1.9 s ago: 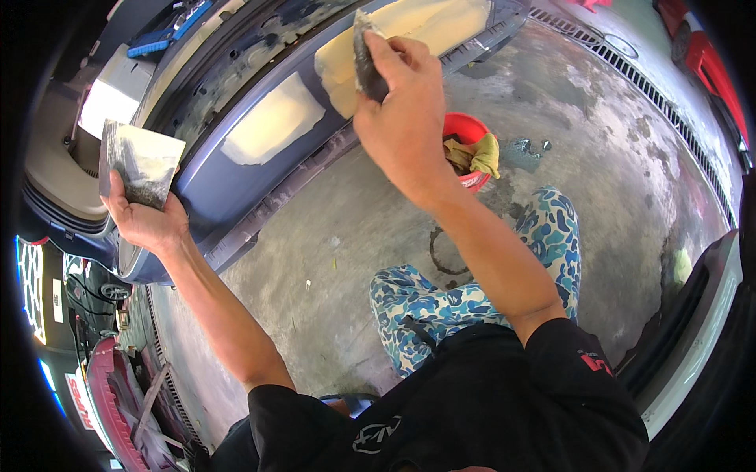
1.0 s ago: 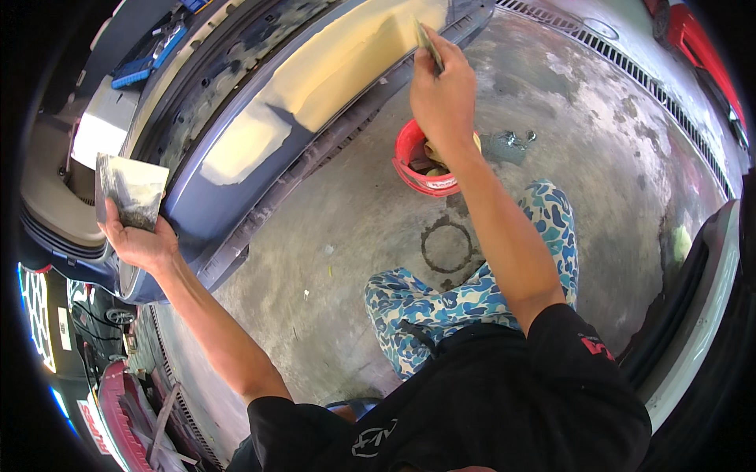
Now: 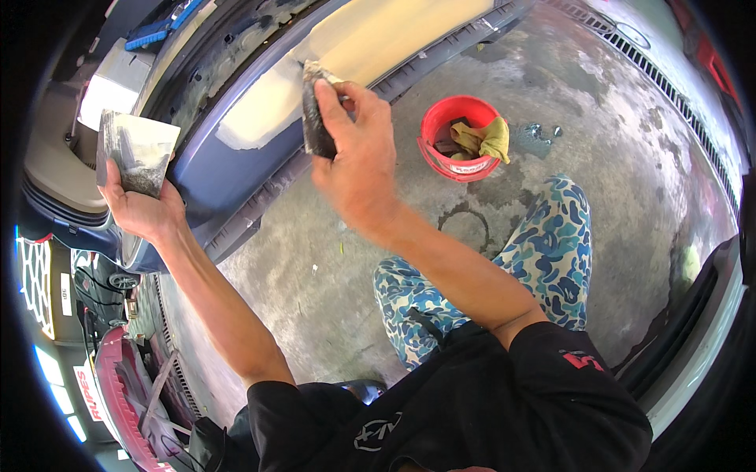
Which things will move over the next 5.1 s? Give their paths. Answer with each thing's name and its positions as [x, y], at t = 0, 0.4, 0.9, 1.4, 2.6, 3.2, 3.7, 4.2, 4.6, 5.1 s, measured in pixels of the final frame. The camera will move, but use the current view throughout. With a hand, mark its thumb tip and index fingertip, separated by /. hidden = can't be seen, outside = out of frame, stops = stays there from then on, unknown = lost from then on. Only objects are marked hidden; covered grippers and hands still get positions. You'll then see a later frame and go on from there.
metal putty spreader: [137, 152] [182, 181] [266, 260] [288, 253] [288, 266] [293, 246] [289, 237] [420, 147] [395, 151] [379, 138]
metal putty spreader: [319, 111] [359, 154] [357, 130] [343, 71] [325, 81] outside outside [506, 119] [457, 33] [476, 9]
left hand: [109, 176]/[111, 148] [152, 188]/[151, 167] [229, 253]/[237, 225] [251, 245]/[262, 224] [248, 265]/[252, 236] [251, 242]/[257, 212] [251, 229]/[257, 198] [402, 124]/[397, 104] [346, 132]/[332, 113] [339, 114]/[324, 94]
right hand: [323, 145]/[320, 86] [372, 208]/[345, 178] [368, 165]/[340, 140] [321, 110]/[290, 73] [304, 124]/[272, 86] [425, 20]/outside [423, 21]/outside [487, 106]/[488, 75] [430, 28]/outside outside

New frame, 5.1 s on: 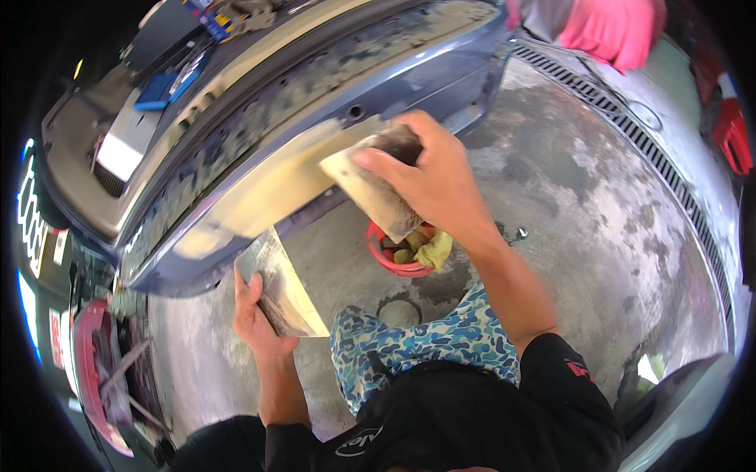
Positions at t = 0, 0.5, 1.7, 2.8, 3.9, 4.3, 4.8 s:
metal putty spreader: [280, 289] [399, 242] [597, 214] outside outside outside outside
metal putty spreader: [376, 179] [446, 243] [606, 330] hidden outside outside outside
left hand: [252, 274]/[251, 244] [386, 244]/[392, 233] [597, 152]/[589, 171] outside outside stops
right hand: [376, 161]/[399, 123] [435, 288]/[414, 275] [625, 318]/[613, 317] unknown

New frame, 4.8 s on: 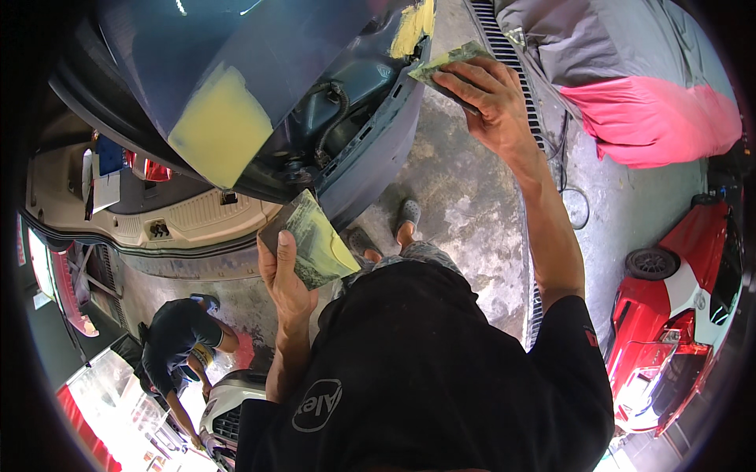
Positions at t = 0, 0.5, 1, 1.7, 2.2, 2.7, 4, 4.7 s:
metal putty spreader: [310, 242] [305, 244] [298, 246] [280, 259] [280, 259] [291, 245] [294, 240] [288, 245]
metal putty spreader: [454, 73] [455, 103] [431, 127] [401, 167] [385, 195] [469, 102] [457, 115] [438, 151]
left hand: [283, 235]/[279, 206] [279, 235]/[278, 207] [272, 239]/[271, 209] [258, 250]/[260, 222] [256, 248]/[259, 220] [267, 235]/[271, 210] [270, 230]/[272, 206] [263, 235]/[268, 210]
right hand: [474, 103]/[440, 76] [468, 135]/[435, 104] [437, 156]/[412, 129] [397, 206]/[377, 168] [387, 230]/[366, 191] [475, 131]/[451, 95] [455, 138]/[430, 110] [428, 174]/[408, 146]

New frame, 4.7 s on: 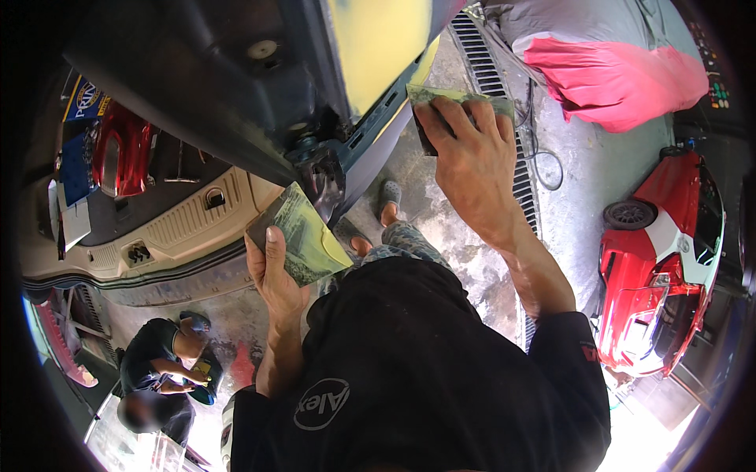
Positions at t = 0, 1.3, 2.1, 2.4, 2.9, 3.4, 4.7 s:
metal putty spreader: [299, 237] [354, 213] [347, 208] [348, 205] [347, 209] [340, 222] [330, 253]
metal putty spreader: [456, 114] [404, 250] [485, 62] [478, 54] [474, 63] [466, 99] [396, 239]
left hand: [269, 231]/[268, 203] [335, 199]/[343, 176] [310, 185]/[325, 164] [308, 183]/[322, 165] [307, 189]/[325, 168] [305, 208]/[320, 179] [300, 225]/[317, 211]
right hand: [446, 138]/[424, 111] [413, 287]/[398, 280] [485, 90]/[463, 52] [479, 81]/[457, 47] [471, 88]/[448, 56] [448, 130]/[432, 92] [401, 281]/[391, 262]

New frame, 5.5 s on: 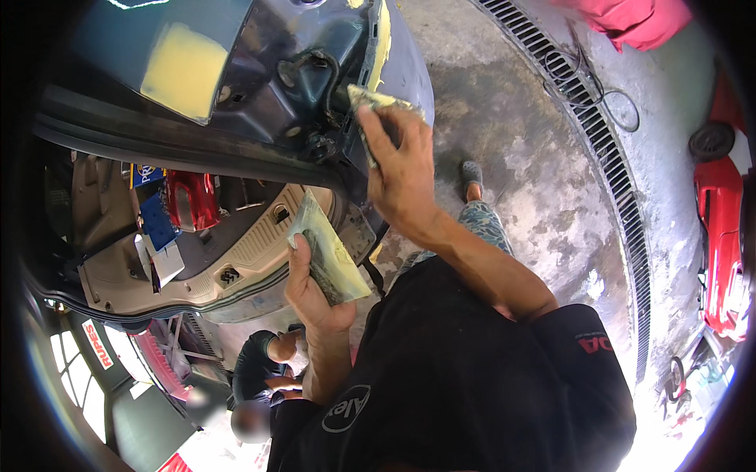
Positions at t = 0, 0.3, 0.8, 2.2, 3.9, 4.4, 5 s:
metal putty spreader: [327, 251] [332, 241] [394, 195] [362, 235] [572, 262] [609, 293] [562, 256]
metal putty spreader: [378, 118] [400, 60] [476, 39] [412, 99] [601, 287] [635, 243] [617, 267]
left hand: [286, 238]/[310, 230] [291, 226]/[315, 214] [363, 175]/[374, 158] [330, 223]/[346, 198] [567, 252]/[578, 256] [607, 271]/[604, 255] [559, 252]/[546, 233]
right hand: [378, 158]/[362, 111] [409, 99]/[393, 53] [487, 16]/[483, 19] [418, 130]/[397, 112] [601, 309]/[600, 325] [646, 225]/[635, 208] [612, 287]/[604, 295]

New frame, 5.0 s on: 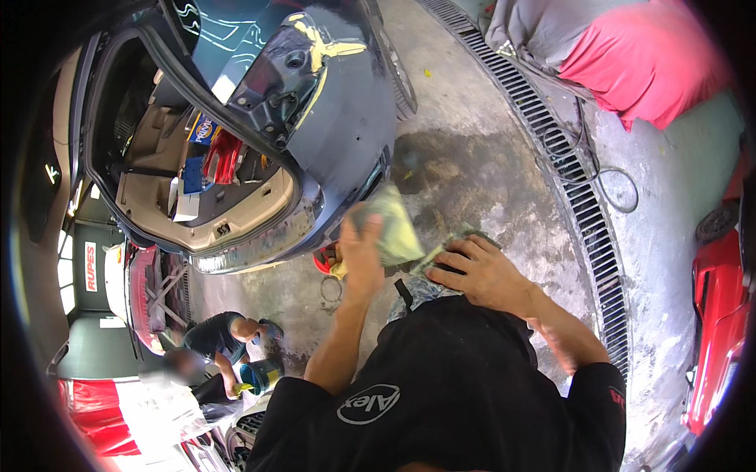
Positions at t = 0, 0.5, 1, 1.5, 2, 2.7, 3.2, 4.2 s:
metal putty spreader: [387, 227] [385, 195] [369, 130] [391, 114] [414, 90] [378, 69] [346, 54] [346, 56]
metal putty spreader: [455, 256] [455, 202] [460, 101] [428, 60] [431, 67] [416, 22] [416, 11] [417, 10]
left hand: [376, 216]/[373, 203] [378, 177]/[379, 164] [357, 120]/[359, 114] [375, 111]/[371, 112] [391, 90]/[392, 96] [368, 69]/[361, 79] [337, 60]/[328, 68] [333, 60]/[326, 68]
right hand: [458, 284]/[427, 273] [463, 228]/[442, 209] [462, 90]/[463, 90] [425, 49]/[422, 55] [428, 63]/[407, 63] [411, 13]/[406, 16] [409, 4]/[404, 8] [409, 5]/[404, 8]

